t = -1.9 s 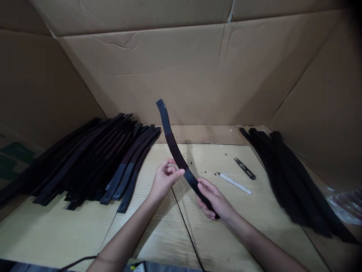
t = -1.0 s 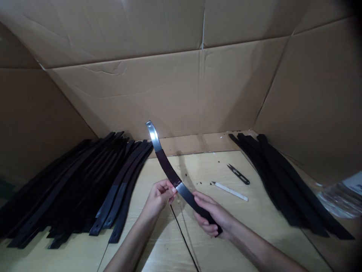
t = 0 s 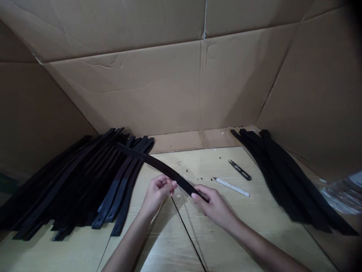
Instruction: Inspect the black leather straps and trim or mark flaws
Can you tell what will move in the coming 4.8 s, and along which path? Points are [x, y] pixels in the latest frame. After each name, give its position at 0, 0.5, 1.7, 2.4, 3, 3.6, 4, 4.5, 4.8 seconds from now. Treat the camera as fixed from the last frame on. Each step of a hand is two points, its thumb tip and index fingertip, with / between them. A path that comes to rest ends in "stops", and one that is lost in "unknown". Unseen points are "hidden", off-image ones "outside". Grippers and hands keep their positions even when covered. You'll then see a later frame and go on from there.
left hand: [178, 182]/[174, 187] [178, 183]/[175, 187] [178, 179]/[173, 180] [176, 181]/[176, 183] [177, 182]/[177, 172] [175, 181]/[173, 184] [176, 182]/[176, 180] [178, 184]/[176, 182] [178, 186]/[179, 174]
right hand: [192, 194]/[190, 198] [190, 195]/[190, 201] [190, 192]/[188, 195] [193, 192]/[188, 191] [194, 193]/[186, 202] [193, 192]/[201, 207] [192, 192]/[198, 209] [197, 189]/[194, 212] [196, 192]/[193, 214]

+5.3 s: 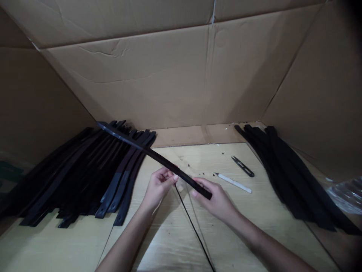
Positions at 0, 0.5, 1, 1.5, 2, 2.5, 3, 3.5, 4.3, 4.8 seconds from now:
black strap with cord-wrapped middle: [163, 161] [164, 163] [172, 164] [177, 165] [175, 168] [175, 170] [172, 165] [172, 164] [174, 166] [169, 164]
left hand: [180, 175]/[174, 181] [179, 177]/[172, 183] [181, 174]/[175, 179] [180, 177]/[180, 178] [181, 181]/[181, 181] [181, 180]/[182, 173] [180, 177]/[177, 179] [180, 175]/[175, 176] [181, 178]/[183, 170] [181, 174]/[181, 171]
right hand: [193, 193]/[190, 181] [195, 192]/[190, 180] [193, 187]/[197, 200] [195, 186]/[190, 194] [195, 190]/[187, 200] [191, 199]/[185, 193] [192, 196]/[190, 188] [193, 194]/[188, 194] [195, 189]/[190, 195] [193, 189]/[188, 186]

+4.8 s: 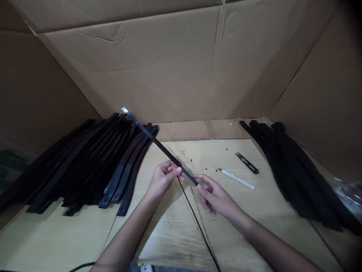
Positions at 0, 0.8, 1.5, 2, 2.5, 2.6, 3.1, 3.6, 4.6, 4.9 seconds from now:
black strap with cord-wrapped middle: [172, 158] [171, 159] [177, 158] [176, 162] [176, 160] [176, 160] [178, 157] [175, 156] [175, 159] [179, 160]
thin black cord: [198, 224] [194, 229] [195, 230] [195, 231] [193, 231] [193, 231] [194, 230] [196, 231] [193, 231] [193, 232]
left hand: [184, 169]/[184, 165] [180, 174]/[177, 178] [184, 172]/[185, 173] [184, 173]/[182, 172] [182, 173]/[182, 173] [183, 173]/[183, 172] [185, 173]/[186, 173] [185, 175]/[187, 171] [185, 174]/[179, 177] [186, 175]/[178, 180]
right hand: [196, 183]/[191, 180] [199, 182]/[199, 191] [200, 178]/[194, 190] [193, 187]/[181, 200] [196, 183]/[192, 191] [196, 183]/[193, 193] [199, 181]/[189, 189] [200, 185]/[190, 195] [199, 180]/[188, 193] [199, 180]/[191, 196]

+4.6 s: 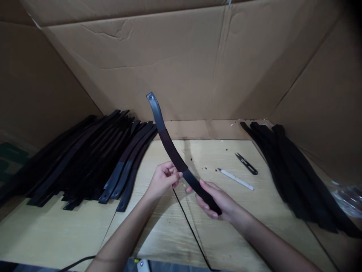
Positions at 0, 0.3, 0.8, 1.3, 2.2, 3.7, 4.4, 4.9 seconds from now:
black strap with cord-wrapped middle: [175, 157] [179, 159] [183, 163] [189, 166] [170, 167] [156, 188] [151, 182] [139, 174]
plain black strap: hidden hidden hidden hidden hidden hidden [306, 181] [254, 267]
thin black cord: [191, 228] [191, 229] [192, 230] [198, 233] [214, 233] [207, 236] [202, 229] [194, 226]
left hand: [185, 172]/[179, 176] [186, 173]/[178, 178] [189, 175]/[182, 178] [198, 184]/[188, 185] [198, 176]/[195, 172] [190, 183]/[178, 190] [183, 176]/[171, 183] [171, 167]/[159, 175]
right hand: [199, 179]/[187, 191] [199, 179]/[190, 194] [200, 179]/[195, 182] [198, 176]/[201, 198] [195, 183]/[201, 184] [279, 163]/[284, 159] [277, 170]/[279, 167] [272, 265]/[265, 252]

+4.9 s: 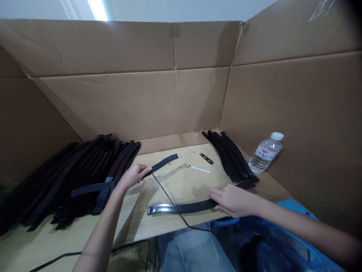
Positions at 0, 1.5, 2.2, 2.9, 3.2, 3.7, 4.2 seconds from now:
black strap with cord-wrapped middle: [130, 178] [150, 162] [155, 156] [159, 156] [158, 156] stops
plain black strap: [204, 205] [174, 175] stops
black thread snips: [206, 159] [206, 159] [206, 157] [183, 159] [180, 157] [178, 156] [176, 156]
thin black cord: [174, 206] [185, 198] [184, 194] [183, 193] stops
left hand: [153, 168]/[145, 177] [171, 157]/[162, 163] [175, 154]/[167, 159] [174, 154]/[167, 159] [173, 154]/[168, 158] stops
right hand: [217, 206]/[214, 202] [193, 170]/[193, 168] [205, 158]/[208, 159] [181, 159]/[186, 164] [179, 157]/[183, 162] [174, 158]/[180, 162] [172, 158]/[178, 162]

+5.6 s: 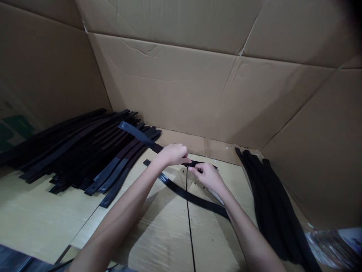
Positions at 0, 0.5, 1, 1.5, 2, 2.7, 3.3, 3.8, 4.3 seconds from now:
black strap with cord-wrapped middle: [171, 155] [171, 155] [170, 155] [170, 155] [169, 155] [165, 153] [169, 156] [162, 181] [162, 192]
black thread snips: [197, 170] [198, 171] [197, 169] [197, 169] [196, 169] [231, 152] [228, 178] stops
thin black cord: [189, 221] [189, 221] [189, 221] [189, 221] [189, 221] [190, 230] stops
left hand: [190, 161]/[183, 162] [190, 162]/[183, 162] [190, 162]/[184, 162] [189, 161]/[183, 161] [190, 161]/[183, 161] [190, 160]/[182, 161] [193, 164]/[184, 165] [183, 188]/[172, 190] [181, 193]/[170, 197]
right hand: [190, 168]/[198, 177] [192, 169]/[202, 178] [191, 169]/[200, 178] [191, 168]/[202, 176] [190, 168]/[200, 176] [225, 151]/[227, 161] [227, 179]/[229, 181] [222, 181]/[224, 181] [212, 191]/[214, 192]

